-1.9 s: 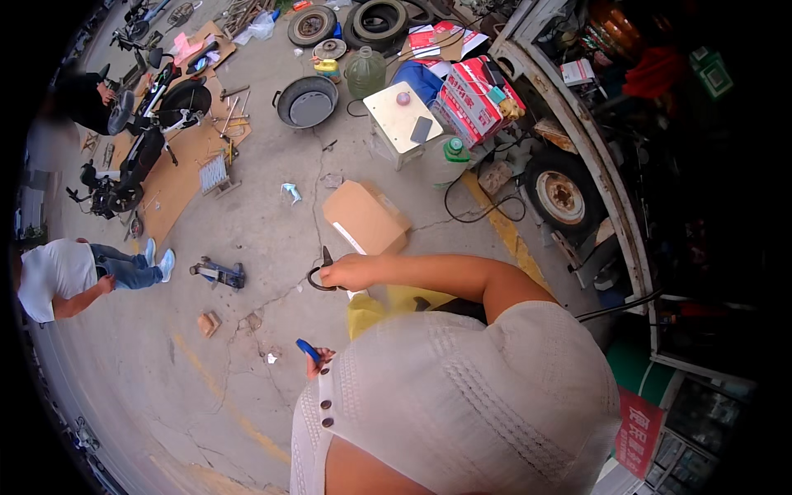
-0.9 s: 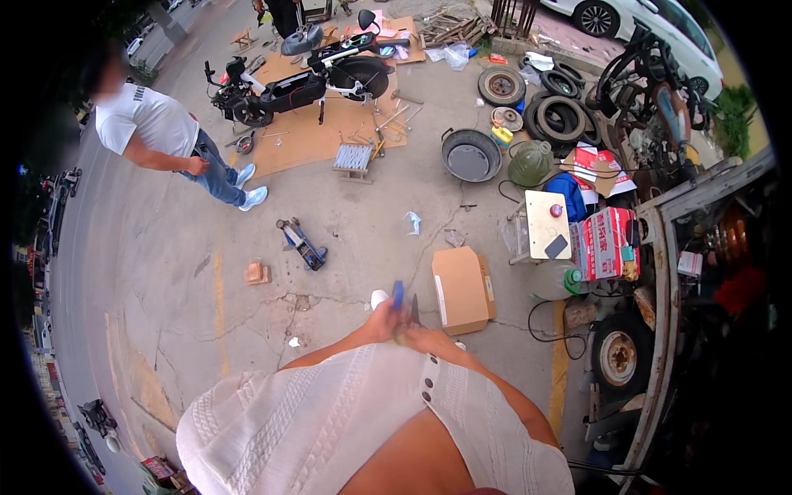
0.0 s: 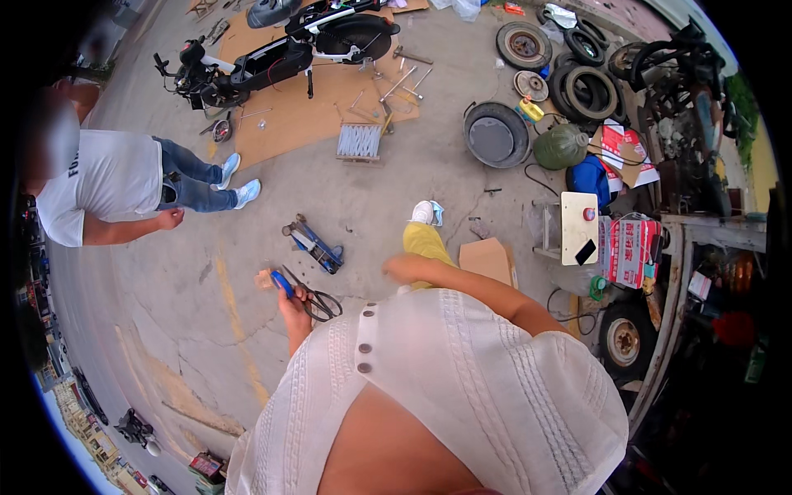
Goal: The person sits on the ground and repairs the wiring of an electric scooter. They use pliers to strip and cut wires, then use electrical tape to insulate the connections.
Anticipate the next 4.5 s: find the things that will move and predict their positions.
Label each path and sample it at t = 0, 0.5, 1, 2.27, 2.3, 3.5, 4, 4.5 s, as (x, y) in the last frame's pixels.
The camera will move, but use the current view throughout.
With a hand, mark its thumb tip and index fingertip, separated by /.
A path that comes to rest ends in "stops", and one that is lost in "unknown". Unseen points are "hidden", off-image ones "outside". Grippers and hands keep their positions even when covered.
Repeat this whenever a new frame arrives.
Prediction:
large black metal scissors: (313, 298) (336, 180) (365, 85) outside outside (475, 18) (474, 12) (493, 12)
roll of blue electrical tape: (282, 283) (284, 232) (380, 63) outside outside (463, 26) (457, 16) (464, 13)
left hand: (282, 285)/(291, 290) (282, 226)/(286, 235) (377, 62)/(377, 69) outside outside (461, 24)/(465, 27) (456, 14)/(461, 18) (465, 11)/(471, 16)
right hand: (393, 276)/(387, 274) (510, 170)/(507, 169) (530, 138)/(530, 140) outside outside outside outside outside

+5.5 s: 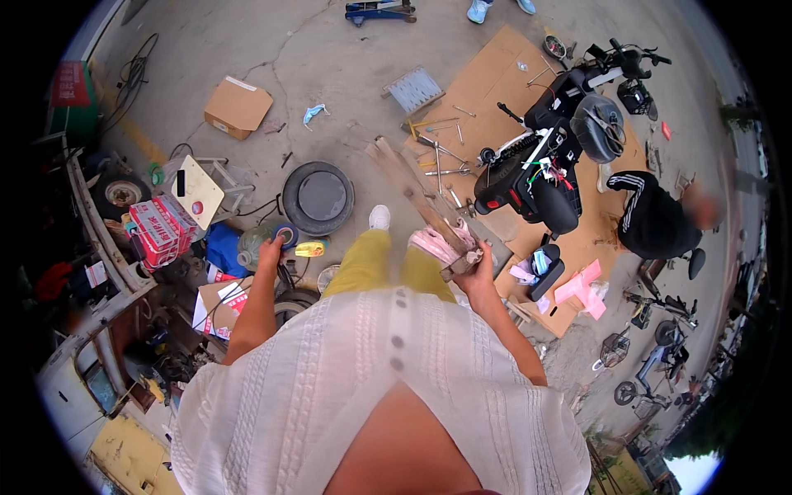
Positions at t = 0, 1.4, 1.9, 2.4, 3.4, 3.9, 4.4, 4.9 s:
large black metal scissors: hidden (252, 7) outside outside (457, 56) (449, 79) (467, 87) (495, 95)
roll of blue electrical tape: (285, 235) outside outside outside (476, 64) (466, 87) (482, 103) (501, 113)
wooden folding stool with pink straps: (433, 229) (451, 3) (448, 35) (492, 71) (434, 88) (411, 84) (416, 86) (431, 97)
left hand: (282, 238)/(283, 243) outside outside outside (474, 63)/(469, 61) (465, 86)/(460, 85) (480, 101)/(476, 98) (502, 115)/(499, 116)
right hand: (480, 240)/(461, 232) (477, 86)/(470, 90) (449, 113)/(443, 114) (466, 127)/(463, 132) (402, 75)/(407, 85) (397, 81)/(396, 88) (403, 89)/(398, 92) (406, 91)/(401, 96)

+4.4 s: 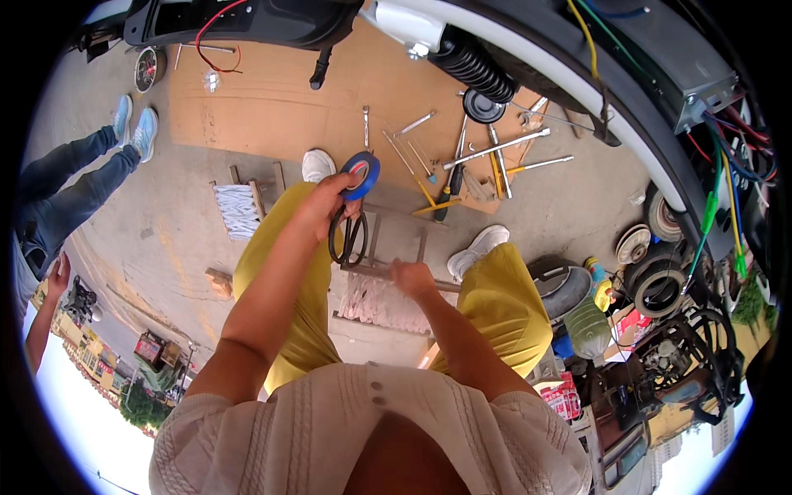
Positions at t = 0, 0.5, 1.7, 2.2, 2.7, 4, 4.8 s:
large black metal scissors: (348, 233) (334, 237) (416, 314) (461, 285) (455, 260) (494, 260) (487, 261)
roll of blue electrical tape: (359, 176) (385, 176) (431, 255) (404, 173) outside stops
wooden folding stool with pink straps: (390, 282) (399, 238) hidden hidden hidden hidden hidden
thin yellow scooter wire with bare end: hidden (628, 94) (628, 94) (628, 94) (628, 94) (640, 91) (606, 29)
left hand: (355, 176)/(355, 191) (389, 171)/(392, 170) (424, 251)/(423, 254) (393, 166)/(398, 163) outside (540, 20)/outside outside
right hand: (392, 268)/(398, 268) (390, 254)/(397, 250) (412, 261)/(415, 231) (442, 262)/(452, 233) (437, 222)/(451, 181) (459, 233)/(479, 196) (455, 239)/(469, 202)

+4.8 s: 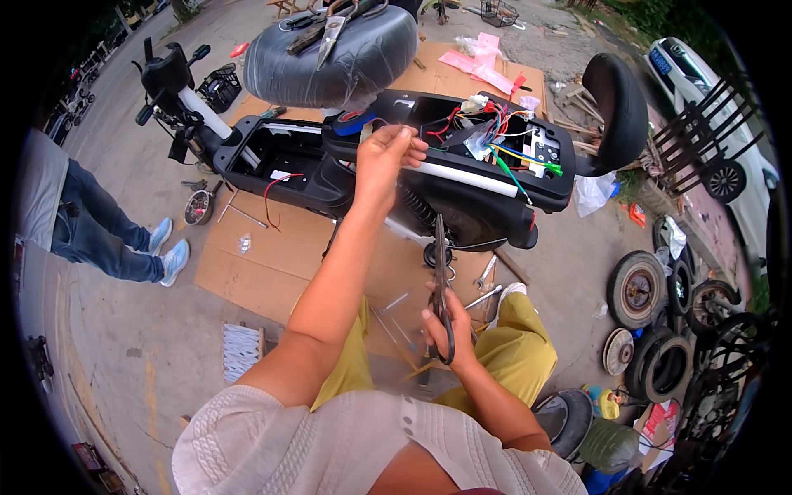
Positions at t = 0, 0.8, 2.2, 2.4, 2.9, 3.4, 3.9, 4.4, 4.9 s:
large black metal scissors: (441, 293) (442, 293) (446, 281) (443, 281) (545, 270) (437, 340) (448, 330) stops
thin yellow scooter wire with bare end: (417, 134) (419, 138) (401, 151) (400, 154) (402, 151) (404, 148) (412, 150) (426, 154) (422, 149)
left hand: (408, 129)/(416, 131) (409, 135)/(415, 132) (372, 168)/(381, 167) (370, 173)/(381, 169) (379, 168)/(384, 166) (389, 169)/(396, 166) (401, 170)/(404, 159) (420, 169)/(424, 165) (419, 165)/(420, 149)
right hand: (424, 314)/(428, 286) (425, 315)/(430, 287) (432, 294)/(445, 266) (430, 299)/(443, 271) (526, 275)/(556, 253) (431, 324)/(429, 331) (428, 283)/(432, 281) (433, 171)/(431, 149) (435, 175)/(428, 152)

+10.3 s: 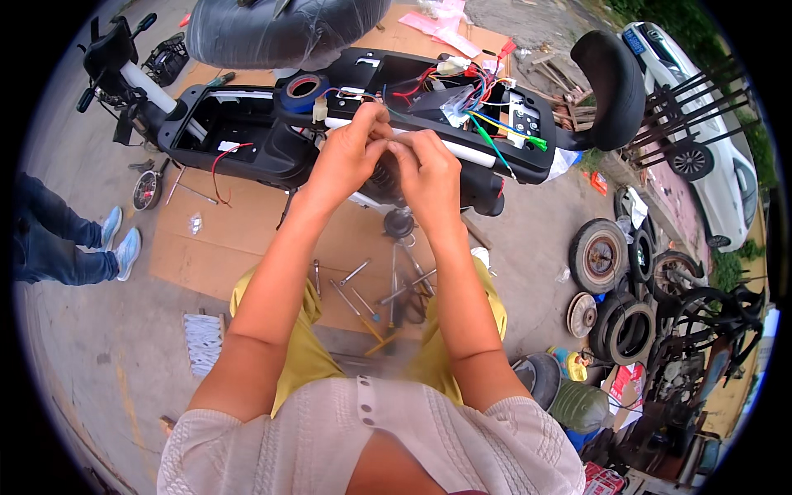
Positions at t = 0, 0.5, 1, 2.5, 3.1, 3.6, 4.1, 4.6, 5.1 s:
thin yellow scooter wire with bare end: (386, 126) (384, 118) (381, 116) (392, 118) (387, 111) (389, 114) (402, 116) stops
yellow wire with green sleeve: (514, 130) (514, 130) (516, 132) (413, 126) (411, 121) stops
left hand: (383, 142)/(383, 119) (380, 141)/(387, 136) (373, 129)/(379, 126) (390, 131)/(392, 124) (398, 127)/(398, 118) (400, 130)/(399, 118) (408, 124)/(406, 108) (396, 120)/(398, 113) (402, 125)/(402, 118)
right hand: (393, 147)/(399, 138) (398, 144)/(400, 145) (532, 150)/(538, 138) (426, 133)/(423, 122) (433, 125)/(430, 116) (437, 125)/(435, 116) (428, 127)/(421, 108) (432, 127)/(426, 116) (432, 129)/(426, 122)

